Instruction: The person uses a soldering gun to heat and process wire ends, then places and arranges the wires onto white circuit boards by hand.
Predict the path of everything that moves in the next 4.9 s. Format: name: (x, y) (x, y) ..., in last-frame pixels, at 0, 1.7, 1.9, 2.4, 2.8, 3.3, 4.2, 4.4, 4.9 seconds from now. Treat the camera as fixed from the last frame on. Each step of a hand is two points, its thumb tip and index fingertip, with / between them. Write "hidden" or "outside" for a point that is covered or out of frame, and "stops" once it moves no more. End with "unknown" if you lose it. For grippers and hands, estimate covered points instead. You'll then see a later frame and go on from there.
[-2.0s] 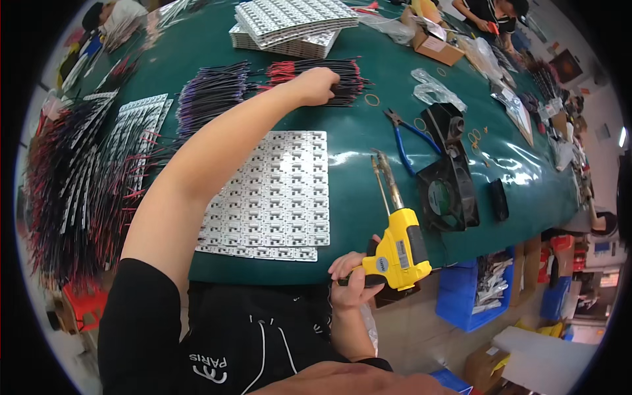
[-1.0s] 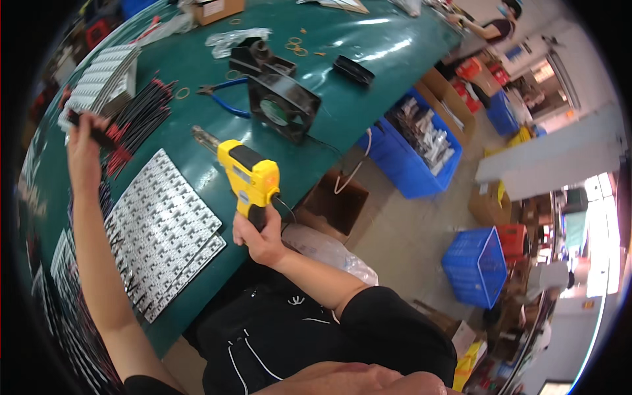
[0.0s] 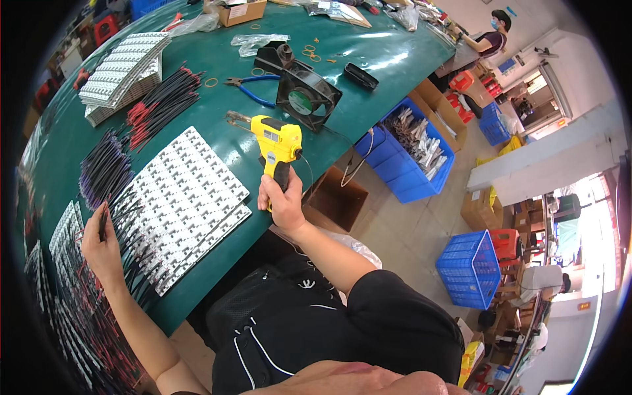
yellow soldering gun: (276, 140) (226, 178) (225, 181) (222, 190) (219, 193) (229, 185) (224, 193) (226, 189) (230, 185)
handful of black wires with red tips: (103, 225) (119, 222) (137, 214) (142, 212) (144, 212) (143, 212) (142, 214) (142, 214) (114, 208)
left hand: (104, 215)/(101, 204) (122, 223)/(117, 215) (143, 217)/(136, 211) (147, 219)/(141, 217) (148, 221)/(144, 213) (147, 219)/(141, 214) (147, 219)/(141, 213) (147, 219)/(141, 215) (117, 213)/(112, 208)
right hand: (264, 177)/(266, 175) (233, 223)/(223, 201) (233, 227)/(224, 204) (231, 232)/(226, 219) (230, 233)/(225, 222) (234, 228)/(229, 206) (233, 235)/(229, 223) (235, 233)/(228, 217) (237, 229)/(228, 210)

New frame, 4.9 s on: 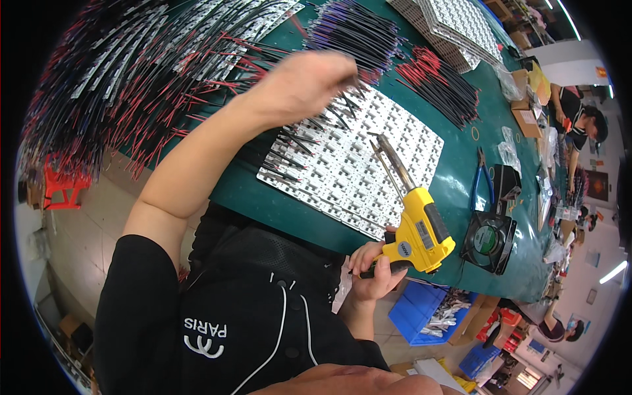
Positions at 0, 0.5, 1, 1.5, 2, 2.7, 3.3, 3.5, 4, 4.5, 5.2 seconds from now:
yellow soldering gun: (423, 230) (425, 235) (413, 230) (421, 230) (416, 229) (410, 226) (416, 228) (415, 228) (407, 225) stops
handful of black wires with red tips: (348, 79) (342, 121) (342, 117) (339, 116) (343, 123) stops
left hand: (343, 85)/(347, 76) (347, 131)/(348, 122) (342, 131)/(341, 122) (342, 133)/(342, 121) (342, 134)/(344, 122) (341, 134)/(341, 121) stops
right hand: (386, 256)/(390, 227) (389, 259)/(394, 229) (376, 256)/(379, 234) (383, 257)/(386, 234) (381, 255)/(383, 233) (374, 252)/(375, 233) (373, 254)/(392, 224) (380, 253)/(385, 227) (372, 251)/(375, 233) (376, 254)/(378, 233) (374, 249)/(376, 229)

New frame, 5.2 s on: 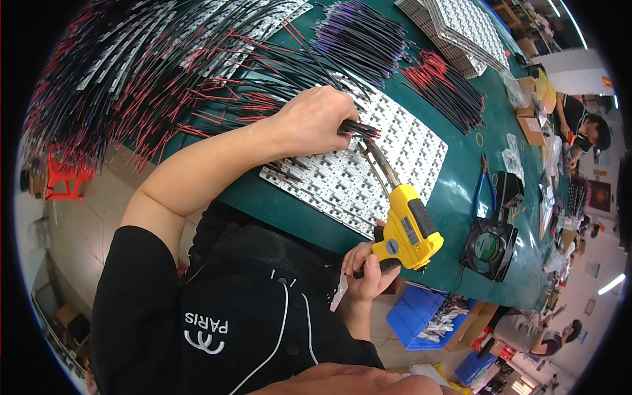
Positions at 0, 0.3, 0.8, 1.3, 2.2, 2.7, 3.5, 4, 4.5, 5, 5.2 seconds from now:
yellow soldering gun: (410, 228) (408, 231) (410, 234) (410, 234) (408, 229) (409, 228) (414, 233) (411, 230) (412, 228) (415, 234) (419, 242)
handful of black wires with red tips: (350, 126) (350, 126) (351, 126) (349, 122) (348, 119) (348, 117) (346, 118) (347, 114) (346, 114) (344, 114) (341, 112)
left hand: (341, 138)/(343, 124) (344, 136)/(343, 124) (341, 137)/(344, 124) (345, 133)/(348, 123) (348, 130)/(349, 120) stops
right hand: (374, 251)/(376, 231) (371, 256)/(375, 236) (370, 255)/(381, 229) (370, 259)/(377, 239) (371, 254)/(375, 234) (372, 253)/(376, 235) (373, 258)/(387, 232) (370, 256)/(387, 226) (371, 254)/(386, 223) (374, 258)/(388, 227) (377, 265)/(390, 231)

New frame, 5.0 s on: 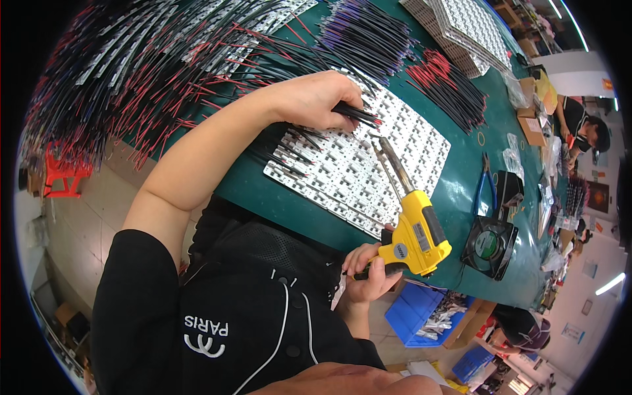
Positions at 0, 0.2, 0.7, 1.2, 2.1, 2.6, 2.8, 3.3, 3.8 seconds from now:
yellow soldering gun: (419, 232) (422, 240) (410, 239) (406, 237) (408, 240) (410, 240) (420, 244) (419, 230) (412, 225)
handful of black wires with red tips: (349, 111) (345, 109) (351, 121) (355, 124) (355, 123) (355, 123) (355, 124) (351, 103) (351, 109)
left hand: (349, 131)/(355, 120) (348, 128)/(349, 115) (349, 134)/(348, 121) (349, 135)/(350, 124) (350, 134)/(347, 122) (352, 133)/(349, 122) (352, 133)/(348, 123) (353, 117)/(356, 102) (350, 121)/(351, 109)
right hand: (378, 255)/(391, 225) (381, 262)/(393, 229) (372, 262)/(377, 243) (370, 261)/(372, 243) (371, 264)/(375, 245) (372, 263)/(381, 234) (381, 265)/(392, 233) (382, 253)/(389, 220) (368, 252)/(385, 220)

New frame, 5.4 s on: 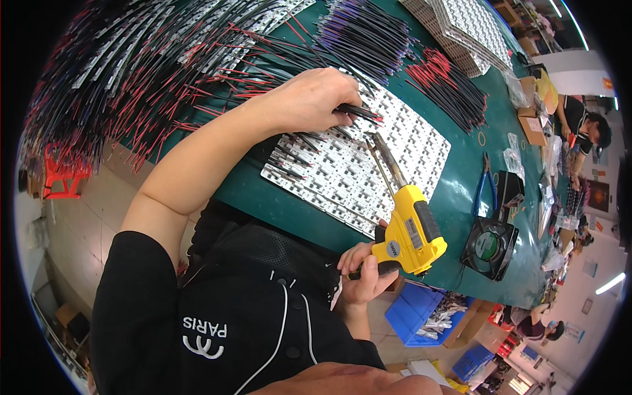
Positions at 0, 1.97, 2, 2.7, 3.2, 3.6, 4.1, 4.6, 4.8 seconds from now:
yellow soldering gun: (413, 230) (427, 263) (427, 263) (407, 257) (413, 261) (416, 263) (422, 262) (418, 266) (418, 265)
handful of black wires with red tips: (350, 110) (339, 106) (340, 112) (339, 126) (313, 59) (342, 113) (146, 55) (209, 79) (208, 72)
left hand: (349, 122)/(350, 108) (354, 111)/(354, 95) (352, 126)/(353, 111) (339, 146)/(334, 134) (335, 80)/(333, 74) (353, 126)/(353, 112) (101, 25)/(176, 26) (242, 62)/(247, 36) (225, 57)/(250, 25)
right hand: (373, 254)/(385, 223) (384, 283)/(399, 245) (384, 285)/(399, 247) (369, 279)/(376, 248) (373, 283)/(379, 253) (375, 285)/(381, 256) (382, 285)/(389, 254) (380, 288)/(390, 259) (378, 287)/(389, 260)

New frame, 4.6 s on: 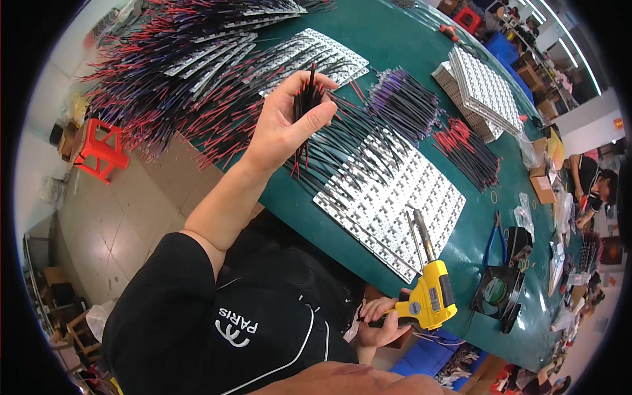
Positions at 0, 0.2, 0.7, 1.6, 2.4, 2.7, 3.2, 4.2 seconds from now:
yellow soldering gun: (432, 295) (431, 295) (430, 297) (424, 289) (429, 288) (424, 282) stops
handful of black wires with red tips: (305, 111) (306, 106) (315, 106) (379, 177) (386, 170) (386, 179) (385, 181) (384, 184)
left hand: (331, 106)/(334, 90) (323, 100)/(338, 82) (341, 108)/(346, 104) (378, 187)/(383, 176) (384, 182)/(390, 170) (381, 188)/(380, 180) stops
right hand: (396, 312)/(407, 290) (394, 311)/(406, 291) (395, 313)/(407, 293) (385, 304)/(398, 282) (390, 304)/(402, 282) (389, 298)/(396, 279) (384, 299)/(392, 284) (383, 300)/(390, 287)

